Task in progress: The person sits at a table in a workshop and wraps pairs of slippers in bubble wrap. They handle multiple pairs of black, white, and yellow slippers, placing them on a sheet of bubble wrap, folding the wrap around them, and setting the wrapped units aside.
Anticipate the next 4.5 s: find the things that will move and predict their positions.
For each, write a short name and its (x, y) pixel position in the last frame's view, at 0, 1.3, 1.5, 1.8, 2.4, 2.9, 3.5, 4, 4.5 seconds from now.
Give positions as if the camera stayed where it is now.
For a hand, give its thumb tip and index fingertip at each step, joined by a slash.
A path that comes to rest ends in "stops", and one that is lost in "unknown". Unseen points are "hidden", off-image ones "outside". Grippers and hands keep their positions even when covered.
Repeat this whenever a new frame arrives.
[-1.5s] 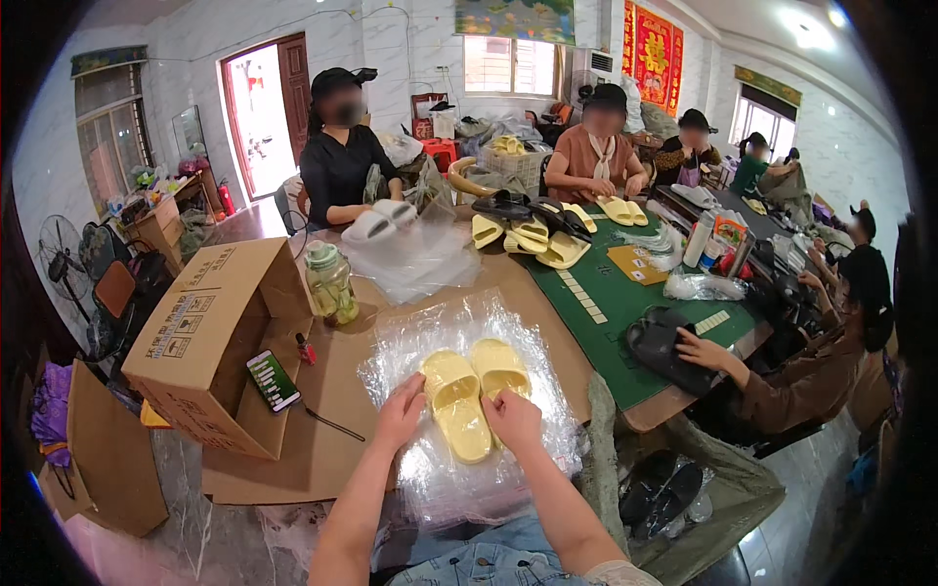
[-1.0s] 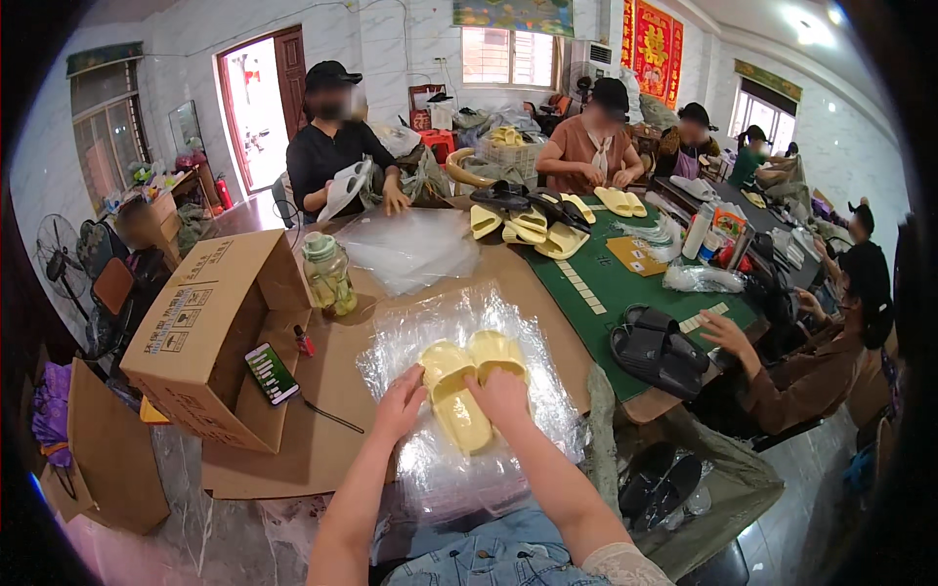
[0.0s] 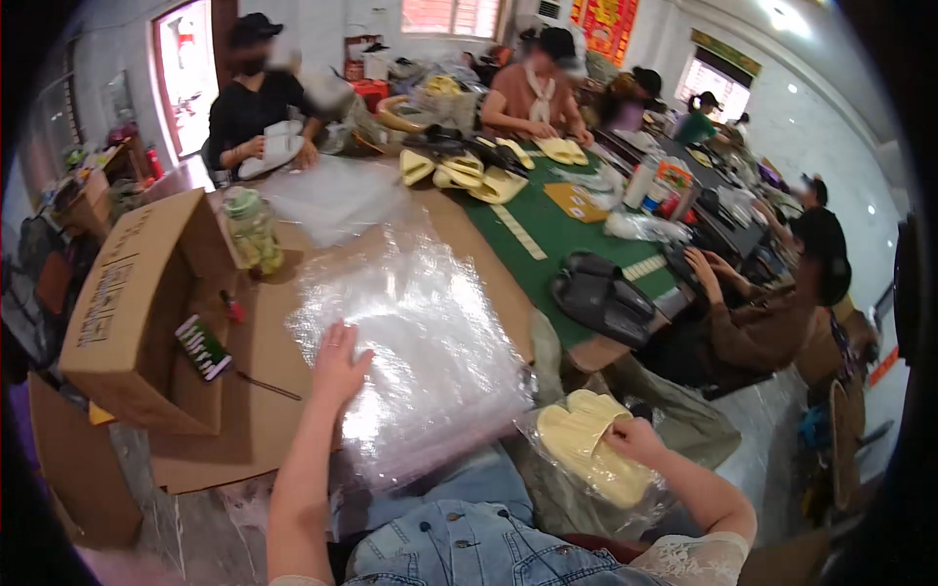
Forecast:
black slipper pair: (602, 297) (581, 357) (534, 415) (489, 426) (413, 362) (415, 352) stops
left hand: (369, 354)/(351, 328) (423, 392)/(425, 374) (411, 382)/(420, 367) (410, 380)/(420, 364) (436, 417)/(456, 394) (375, 375)/(372, 346) (375, 366)/(359, 329) stops
right hand: (605, 437)/(613, 436) (597, 351)/(603, 345) (565, 408)/(558, 384) (501, 420)/(519, 409) (416, 351)/(431, 350) (413, 364)/(426, 335) (419, 365)/(430, 343) stops

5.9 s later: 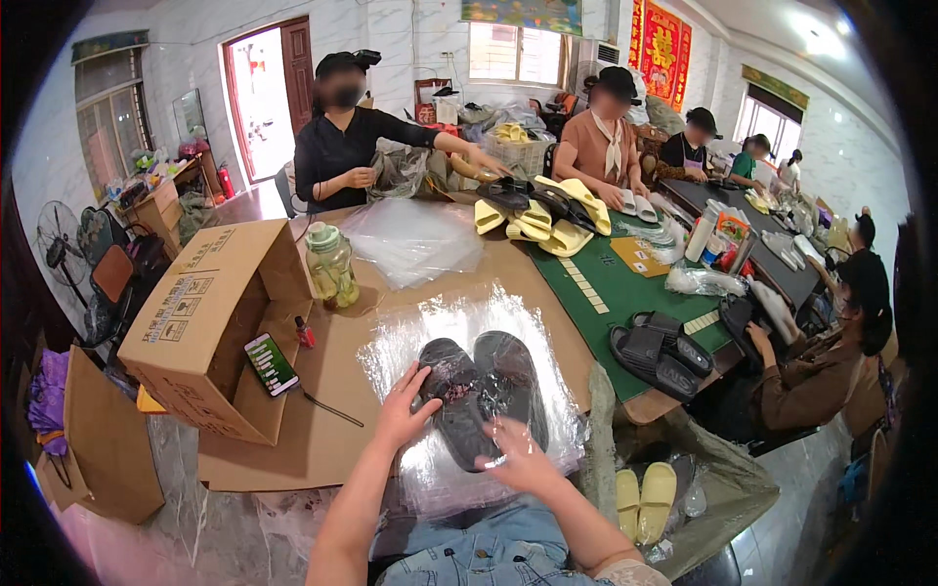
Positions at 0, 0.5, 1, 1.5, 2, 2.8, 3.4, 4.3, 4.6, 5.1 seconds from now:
black slipper pair: (481, 397) (477, 399) (512, 417) (680, 511) hidden hidden hidden hidden hidden hidden
black slipper pair: (660, 355) (660, 355) (660, 355) (660, 355) (625, 381) (627, 393) (547, 481) (501, 432) (489, 433) (494, 437)
clear plastic bag: (475, 401) (473, 405) (509, 419) (679, 514) hidden hidden hidden hidden hidden hidden
left hand: (439, 404)/(426, 369) (441, 403)/(428, 367) (438, 401)/(421, 368) (432, 404)/(420, 374) (430, 406)/(419, 377) (476, 442)/(474, 416) (462, 413)/(473, 403) (489, 437)/(510, 428) (477, 445)/(493, 423) (479, 420)/(469, 373)
right hand: (479, 462)/(484, 432) (479, 399)/(502, 395) (513, 411)/(531, 413) (683, 500)/(695, 492) (658, 388)/(664, 375) (636, 382)/(645, 384) (558, 470)/(565, 459) (500, 431)/(510, 425) (482, 427)/(495, 424) (488, 436)/(498, 436)

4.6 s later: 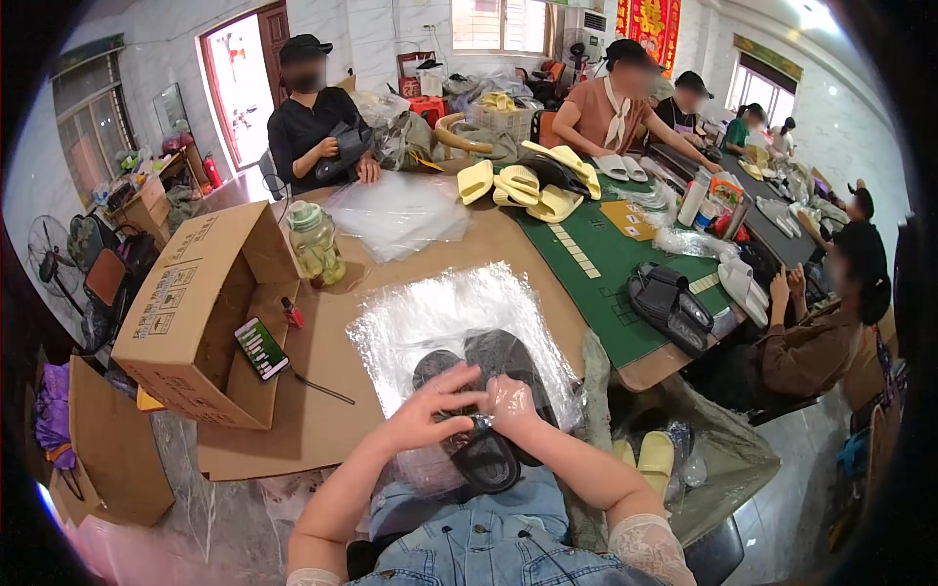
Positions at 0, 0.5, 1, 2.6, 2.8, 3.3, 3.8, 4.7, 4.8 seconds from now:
black slipper pair: (482, 404) (487, 409) (470, 393) (472, 361) stops
left hand: (469, 417)/(485, 393) (471, 391)/(459, 343) (503, 425)/(516, 394) (425, 364)/(422, 341) stops
right hand: (476, 398)/(489, 395) (483, 407)/(492, 407) (466, 394)/(474, 390) (474, 367)/(484, 346) stops

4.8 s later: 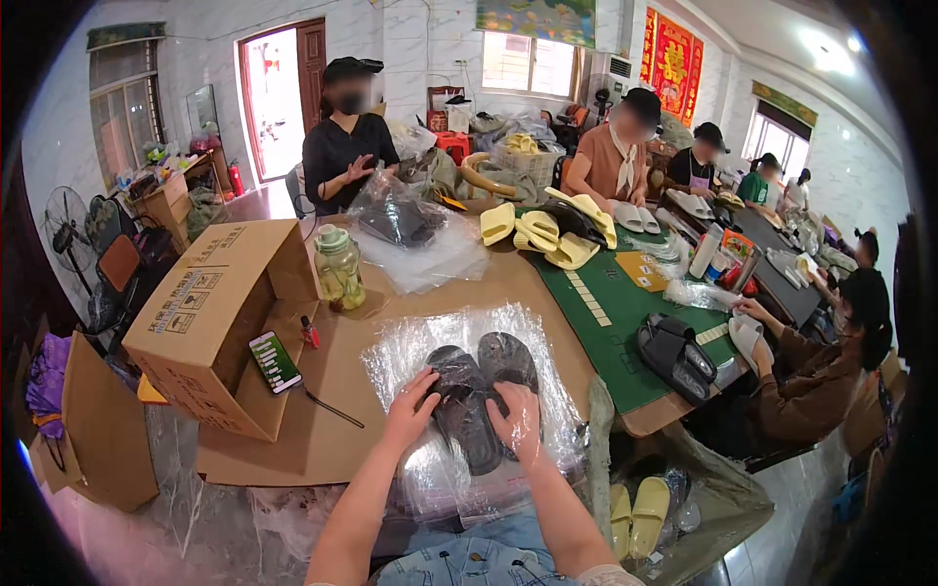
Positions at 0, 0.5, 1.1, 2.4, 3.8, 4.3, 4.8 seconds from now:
black slipper pair: (484, 398) (484, 398) (484, 398) (484, 399) (482, 397) (571, 469) (660, 510)
clear plastic bag: (476, 409) (477, 409) (477, 409) (477, 409) (478, 409) (571, 472) (660, 520)

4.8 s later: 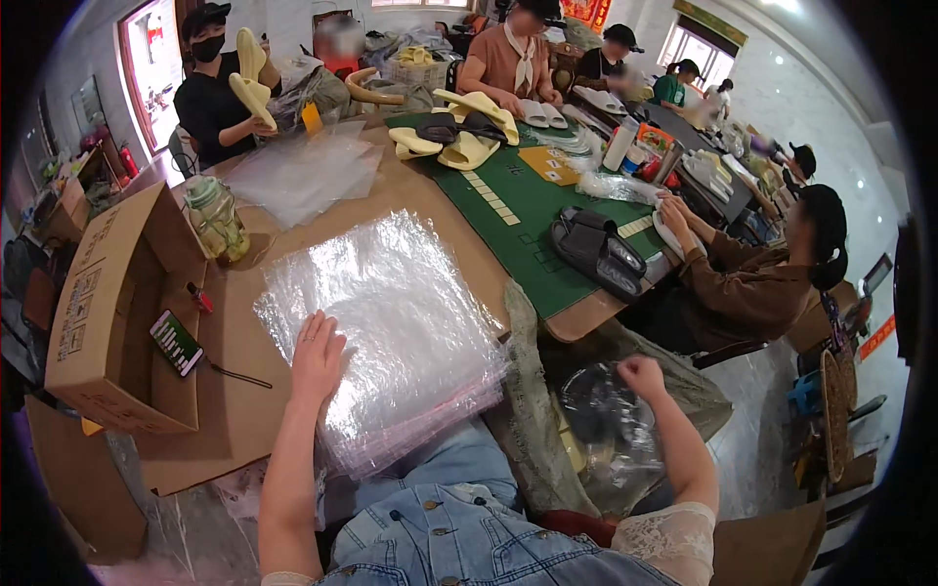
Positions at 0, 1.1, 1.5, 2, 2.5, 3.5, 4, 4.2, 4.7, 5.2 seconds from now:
black slipper pair: (598, 252) (563, 309) (548, 345) (460, 416) (433, 404) (379, 331) stops
clear plastic bag: (387, 337) (387, 337) (387, 337) (377, 327) (372, 324) (379, 337) stops
left hand: (339, 340)/(331, 323) (395, 390)/(390, 350) (389, 369)/(392, 345) (381, 352)/(389, 332) (396, 362)/(405, 342) (368, 363)/(359, 320) (349, 345)/(339, 315) stops
right hand: (622, 368)/(628, 369) (573, 298)/(589, 304) (560, 335)/(561, 320) (476, 414)/(483, 396) (438, 399)/(449, 384) (378, 331)/(395, 312) stops

